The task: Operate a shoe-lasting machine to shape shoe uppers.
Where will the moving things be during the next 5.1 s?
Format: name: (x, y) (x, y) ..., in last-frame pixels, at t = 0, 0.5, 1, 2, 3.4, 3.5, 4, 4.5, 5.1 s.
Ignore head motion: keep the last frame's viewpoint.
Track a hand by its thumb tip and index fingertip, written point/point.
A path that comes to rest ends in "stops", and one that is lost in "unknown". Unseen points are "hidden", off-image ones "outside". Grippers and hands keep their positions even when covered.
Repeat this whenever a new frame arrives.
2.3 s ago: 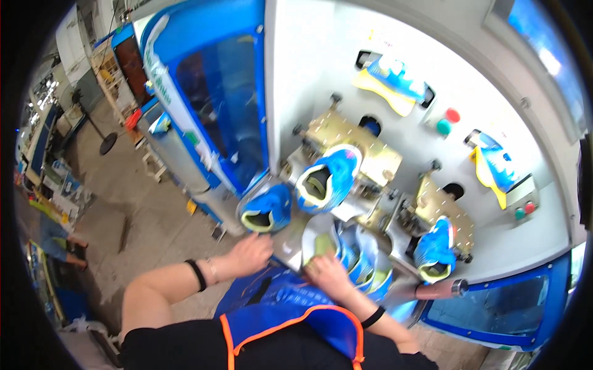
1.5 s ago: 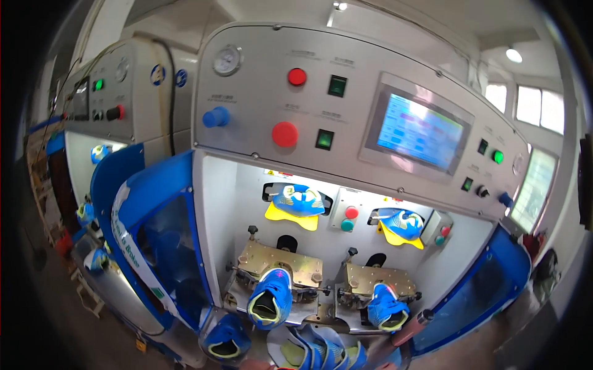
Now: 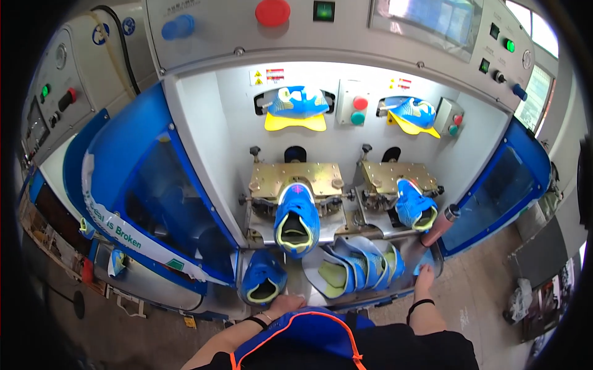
blue shoe upper: (296, 220) (296, 220) (288, 229) (258, 272) (250, 271) stops
blue shoe upper: (296, 103) (296, 103) (296, 103) (298, 105) (292, 207) (292, 207) (292, 206) (294, 209) (295, 215)
left hand: (303, 306)/(300, 306) (306, 302)/(300, 303) (296, 282)/(268, 257) (272, 292)/(262, 280) (285, 224)/(300, 225) (284, 223)/(300, 224) (284, 221)/(300, 224) (284, 224)/(298, 227) (282, 238)/(295, 236)
right hand: (425, 263)/(422, 268) (351, 235)/(350, 244) (290, 255)/(291, 246) (296, 105)/(304, 92) (284, 223)/(289, 208) (283, 223)/(289, 208) (284, 222)/(289, 207) (287, 223)/(290, 208) (296, 245)/(295, 218)

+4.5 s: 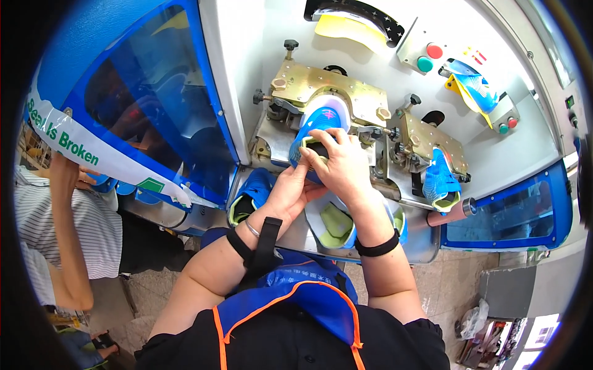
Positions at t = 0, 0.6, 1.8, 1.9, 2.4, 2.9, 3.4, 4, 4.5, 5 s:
blue shoe upper: (442, 181) (442, 181) (442, 181) (442, 181) (437, 211) (431, 234) (425, 253) (434, 244) (413, 240) (413, 240)
blue shoe upper: (333, 223) (333, 223) (302, 158) (310, 162) (356, 19) stops
left hand: (304, 151)/(318, 158) (295, 166)/(309, 168) (282, 159)/(299, 146) (285, 159)/(306, 148) (250, 169)/(280, 168) (257, 175)/(283, 181) (347, 211)/(353, 229) (410, 227)/(407, 239) (409, 228)/(406, 236) (408, 227)/(407, 233)
right hand: (308, 152)/(316, 134) (311, 180)/(320, 148) (349, 238)/(368, 216) (341, 237)/(346, 212) (363, 20)/(380, 9) (389, 81)/(409, 63) (432, 267)/(430, 268) (438, 271)/(435, 264) (413, 270)/(428, 260) (482, 160)/(489, 154)

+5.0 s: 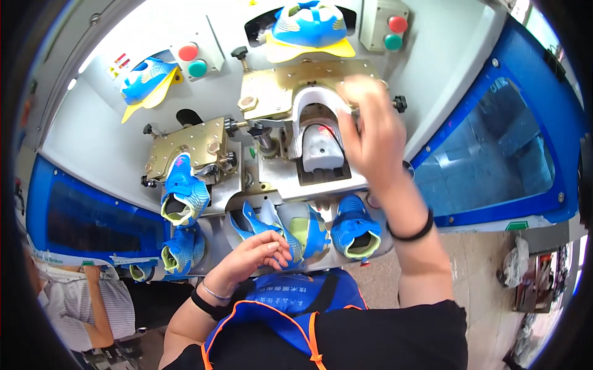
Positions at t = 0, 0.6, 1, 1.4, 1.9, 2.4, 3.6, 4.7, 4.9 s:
blue shoe upper: (309, 25) (316, 168) (317, 160) (319, 161) (317, 160) (317, 160) (321, 170) stops
blue shoe upper: (246, 225) (246, 225) (246, 225) (246, 225) (246, 225) (246, 225) (250, 237) (294, 24) (296, 26)
left hand: (275, 242)/(286, 246) (276, 246)/(287, 241) (309, 189)/(323, 188) (311, 190)/(328, 193) (313, 191)/(325, 191) (311, 195)/(323, 199) (258, 243)/(255, 238) (211, 270)/(220, 263) (205, 273)/(213, 267)
right hand: (343, 114)/(351, 98) (310, 234)/(326, 224) (319, 189)/(329, 159) (310, 182)/(315, 158) (310, 181)/(315, 160) (310, 185)/(315, 163) (280, 279)/(271, 275) (306, 25)/(325, 7) (373, 48)/(407, 42)

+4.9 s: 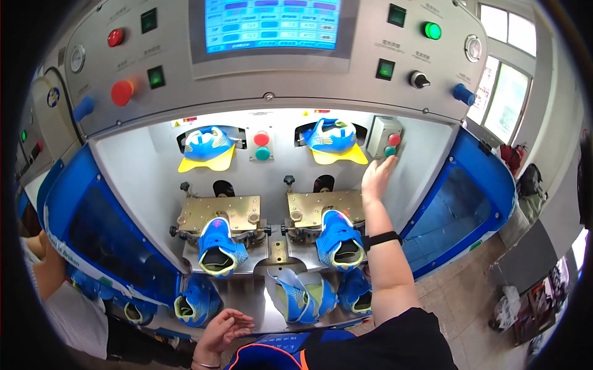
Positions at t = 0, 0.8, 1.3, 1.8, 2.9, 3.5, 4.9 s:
left hand: (234, 319)/(241, 316) (221, 284)/(210, 280) (238, 286)/(229, 279) (233, 291)/(224, 278) stops
right hand: (376, 156)/(398, 151) (290, 307)/(285, 304) (267, 332)/(263, 324) (275, 345)/(261, 323) (277, 338)/(264, 322) unknown

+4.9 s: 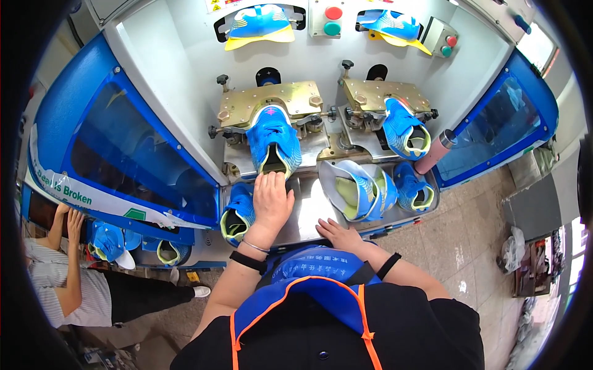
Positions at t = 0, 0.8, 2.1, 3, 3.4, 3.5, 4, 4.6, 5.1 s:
blue shoe upper: (273, 141) (272, 138) (360, 205) (419, 211) (417, 186) (417, 186) (413, 182) (416, 186) (416, 186)
left hand: (290, 192)/(282, 175) (292, 193)/(284, 176) (349, 215)/(348, 187) (397, 184)/(398, 187) (384, 189)/(387, 193) (377, 189)/(380, 193) (377, 191)/(377, 195) (355, 192)/(356, 194) (292, 204)/(296, 202)
right hand: (325, 249)/(319, 226) (325, 250)/(318, 226) (370, 212)/(384, 185) (420, 245)/(430, 237) (417, 215)/(426, 208) (416, 216)/(424, 207) (411, 207)/(417, 182) (421, 185)/(433, 157) (253, 23)/(260, 15)

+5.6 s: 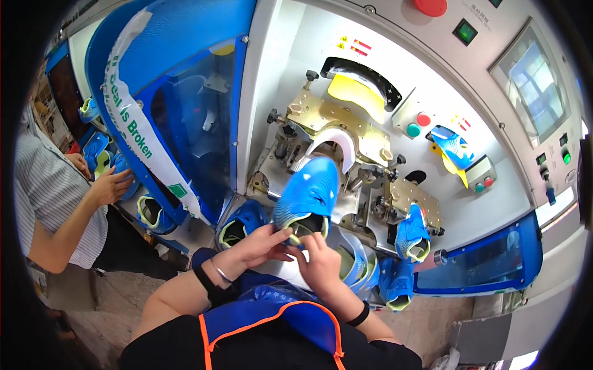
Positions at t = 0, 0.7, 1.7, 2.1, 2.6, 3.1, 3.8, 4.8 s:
blue shoe upper: (308, 197) (311, 185) (316, 187) stops
blue shoe upper: (350, 259) (350, 259) (350, 259) (352, 254) (359, 255) (327, 192) (372, 231) (369, 82)
left hand: (288, 227)/(297, 229) (293, 202)/(306, 207) (288, 200)/(299, 206) (273, 203)/(288, 211) (271, 223)/(286, 231) (307, 191)/(313, 192) (305, 200)/(313, 181) (233, 221)/(242, 218)
right hand: (291, 247)/(302, 240) (300, 203)/(312, 181) (296, 203)/(310, 181) (319, 271)/(328, 257) (371, 260)/(372, 259) (393, 265)/(387, 252) (373, 295)/(385, 282) (375, 123)/(402, 118)

